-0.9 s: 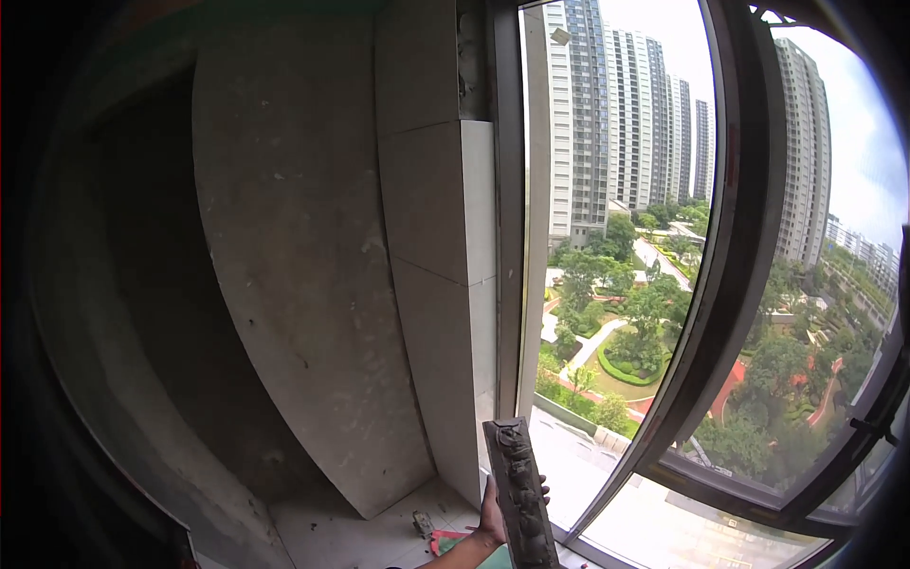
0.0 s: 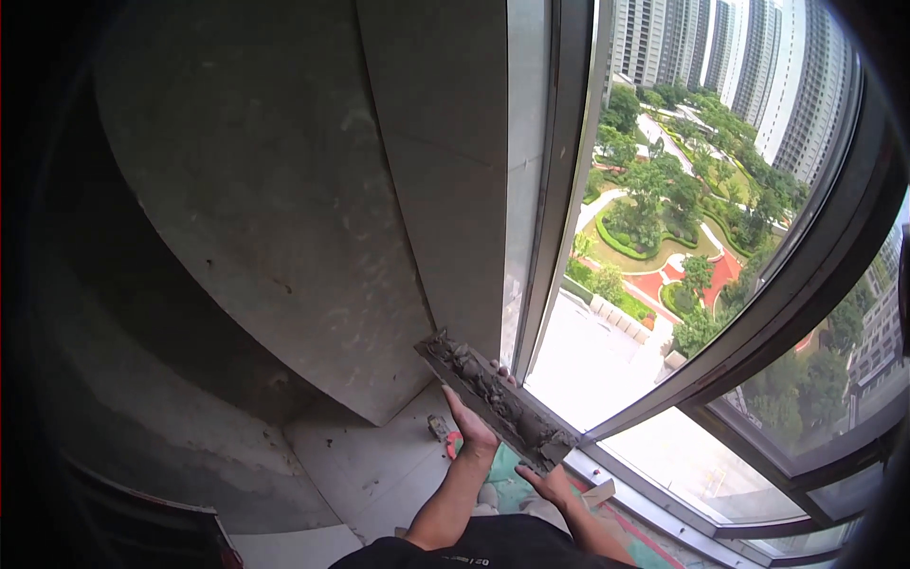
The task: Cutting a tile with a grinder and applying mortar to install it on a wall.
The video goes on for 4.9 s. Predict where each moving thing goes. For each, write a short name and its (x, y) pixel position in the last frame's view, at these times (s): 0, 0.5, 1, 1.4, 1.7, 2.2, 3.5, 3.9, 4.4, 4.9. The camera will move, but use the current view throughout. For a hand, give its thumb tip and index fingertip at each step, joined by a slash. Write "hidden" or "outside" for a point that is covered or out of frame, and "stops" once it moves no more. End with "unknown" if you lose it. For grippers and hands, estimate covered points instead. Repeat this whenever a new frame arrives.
narrow grey tile with mortar on its back: (493, 403) (506, 397) (517, 402) (549, 374) (593, 328) (590, 296) outside outside outside outside
left hand: (444, 379)/(485, 357) (447, 390)/(481, 353) (450, 416)/(477, 368) (396, 402)/(388, 339) (421, 387)/(410, 330) (442, 394)/(443, 350) (511, 317)/(505, 297) (499, 344)/(496, 329) (479, 352)/(476, 339) (473, 351)/(473, 339)
right hand: (522, 470)/(532, 453) (527, 456)/(533, 412) (532, 454)/(541, 386) (652, 396)/(631, 322) (681, 390)/(670, 282) (570, 367)/(600, 261) unknown

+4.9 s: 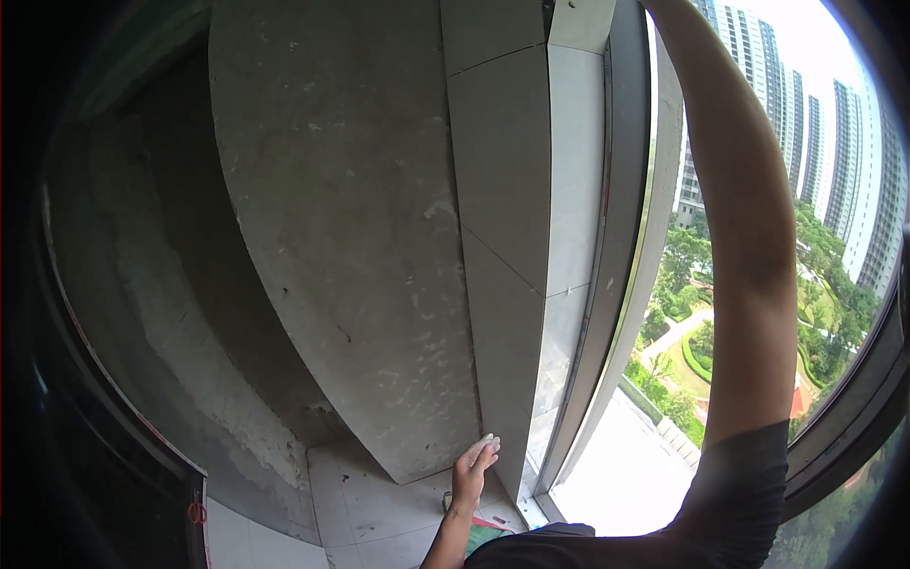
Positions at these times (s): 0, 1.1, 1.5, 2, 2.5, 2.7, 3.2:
narrow grey tile with mortar on its back: (583, 20) (574, 14) (572, 9) (572, 13) (577, 2) outside outside
left hand: (486, 446)/(491, 436) (494, 389)/(491, 373) (588, 171)/(598, 142) (588, 165)/(599, 133) stops

